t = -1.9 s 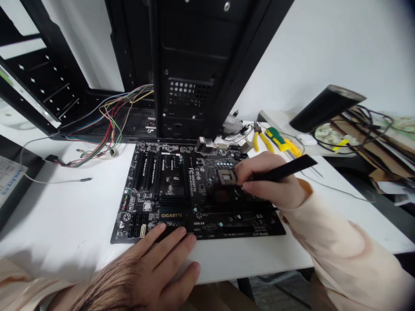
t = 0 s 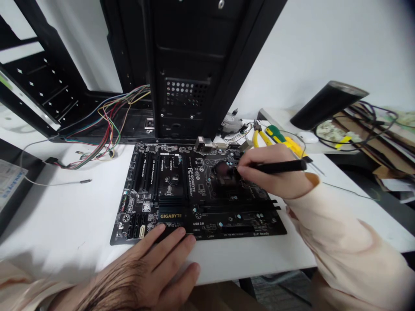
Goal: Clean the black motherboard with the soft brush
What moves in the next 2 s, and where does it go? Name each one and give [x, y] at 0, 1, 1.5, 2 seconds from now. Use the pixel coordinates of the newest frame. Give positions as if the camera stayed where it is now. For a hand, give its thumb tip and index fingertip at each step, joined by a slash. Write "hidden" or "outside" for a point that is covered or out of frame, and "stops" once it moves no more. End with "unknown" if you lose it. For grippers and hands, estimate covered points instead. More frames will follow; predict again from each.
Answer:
black soft brush: [263, 168] [268, 166] [287, 164] [280, 163]
right hand: [239, 168]/[246, 176] [243, 167]/[253, 178] [253, 168]/[262, 178] [257, 165]/[263, 175]

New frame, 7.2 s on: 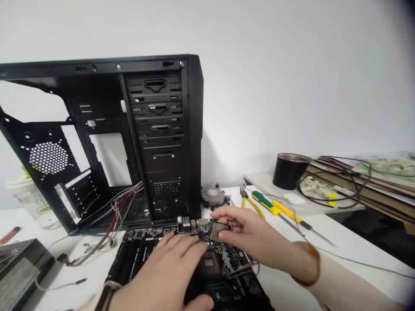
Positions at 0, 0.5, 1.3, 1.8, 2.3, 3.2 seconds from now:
square silver CPU chip: [220, 232] [212, 251] [209, 264] [208, 264] [209, 263] [205, 261]
left hand: [201, 298]/[210, 250] outside/[216, 272] outside/[212, 294] outside/[209, 301] outside/[210, 302] outside/[209, 280]
right hand: [218, 234]/[208, 223] [217, 245]/[205, 251] [212, 257]/[201, 259] [210, 258]/[198, 254] [210, 257]/[198, 255] [208, 266]/[211, 270]

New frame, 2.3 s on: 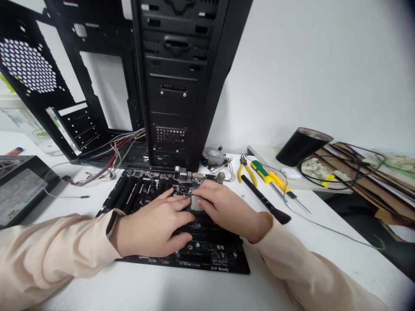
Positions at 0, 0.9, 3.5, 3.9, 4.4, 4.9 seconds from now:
square silver CPU chip: [198, 203] [195, 201] [197, 201] [197, 200] [197, 199] [196, 193]
left hand: [187, 235]/[192, 226] [187, 234]/[196, 214] [184, 229]/[195, 212] [186, 230]/[196, 210] [185, 231]/[196, 210] [186, 219]/[194, 192]
right hand: [200, 199]/[189, 197] [197, 205]/[198, 208] [222, 143]/[217, 135] [199, 199]/[200, 200] [198, 200]/[201, 202] [193, 192]/[196, 192]

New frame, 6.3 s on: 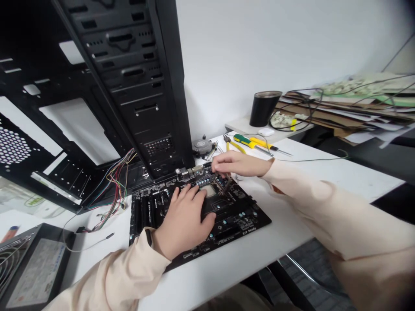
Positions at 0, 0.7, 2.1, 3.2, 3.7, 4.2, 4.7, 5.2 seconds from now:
black soft brush: [256, 161] [256, 161] [256, 161] [251, 153] [240, 165] [228, 182] [233, 175] [227, 180]
metal CPU socket retention bracket: [222, 173] [212, 190] [211, 193] stops
left hand: [211, 213]/[209, 193] [209, 215]/[206, 180] [210, 213]/[205, 197] [208, 210]/[195, 178] [207, 209]/[197, 178] stops
right hand: [213, 170]/[215, 176] [210, 203]/[203, 192] [223, 200]/[218, 197] [245, 159]/[258, 159] [225, 179]/[226, 180] [215, 185]/[219, 191] [214, 181]/[213, 187] [214, 184]/[212, 189]

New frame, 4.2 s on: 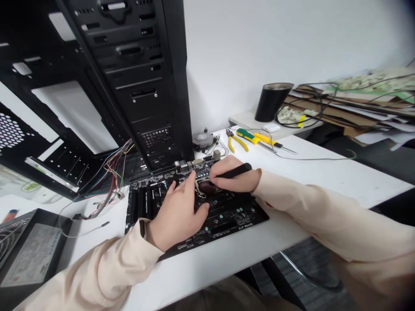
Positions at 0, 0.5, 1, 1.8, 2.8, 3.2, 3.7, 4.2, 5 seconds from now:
black soft brush: [226, 176] [232, 169] [225, 175] [231, 169] [232, 167] [233, 162] [227, 163] [226, 165] [226, 160]
left hand: [203, 203]/[196, 171] [203, 203]/[196, 173] [203, 204]/[196, 173] [204, 205]/[198, 174] [205, 205]/[201, 177] stops
right hand: [213, 179]/[216, 186] [211, 175]/[210, 181] [211, 178]/[209, 183] [213, 176]/[213, 182] [216, 170]/[217, 176] [213, 169]/[220, 175] [212, 168]/[220, 173] [209, 170]/[217, 175] [207, 168]/[214, 174]

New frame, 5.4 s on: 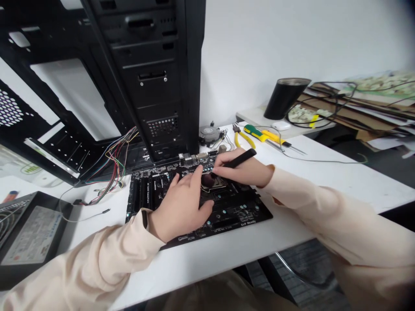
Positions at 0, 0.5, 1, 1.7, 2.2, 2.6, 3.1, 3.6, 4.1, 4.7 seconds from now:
black soft brush: [230, 165] [231, 166] [231, 161] [234, 169] [235, 158] [240, 159] [235, 158] [258, 133] [252, 143] [267, 154]
left hand: [207, 200]/[201, 166] [207, 200]/[201, 166] [207, 200]/[202, 167] [207, 200]/[203, 168] [207, 200]/[202, 168] [207, 200]/[203, 167] [207, 199]/[200, 166] [207, 200]/[202, 167] [207, 199]/[206, 185] [207, 200]/[200, 166]
right hand: [212, 168]/[216, 172] [212, 172]/[214, 175] [214, 171]/[213, 172] [215, 175]/[218, 180] [217, 164]/[221, 169] [218, 165]/[224, 171] [218, 161]/[225, 168] [239, 129]/[237, 134] [246, 147]/[240, 144] [219, 165]/[216, 167]

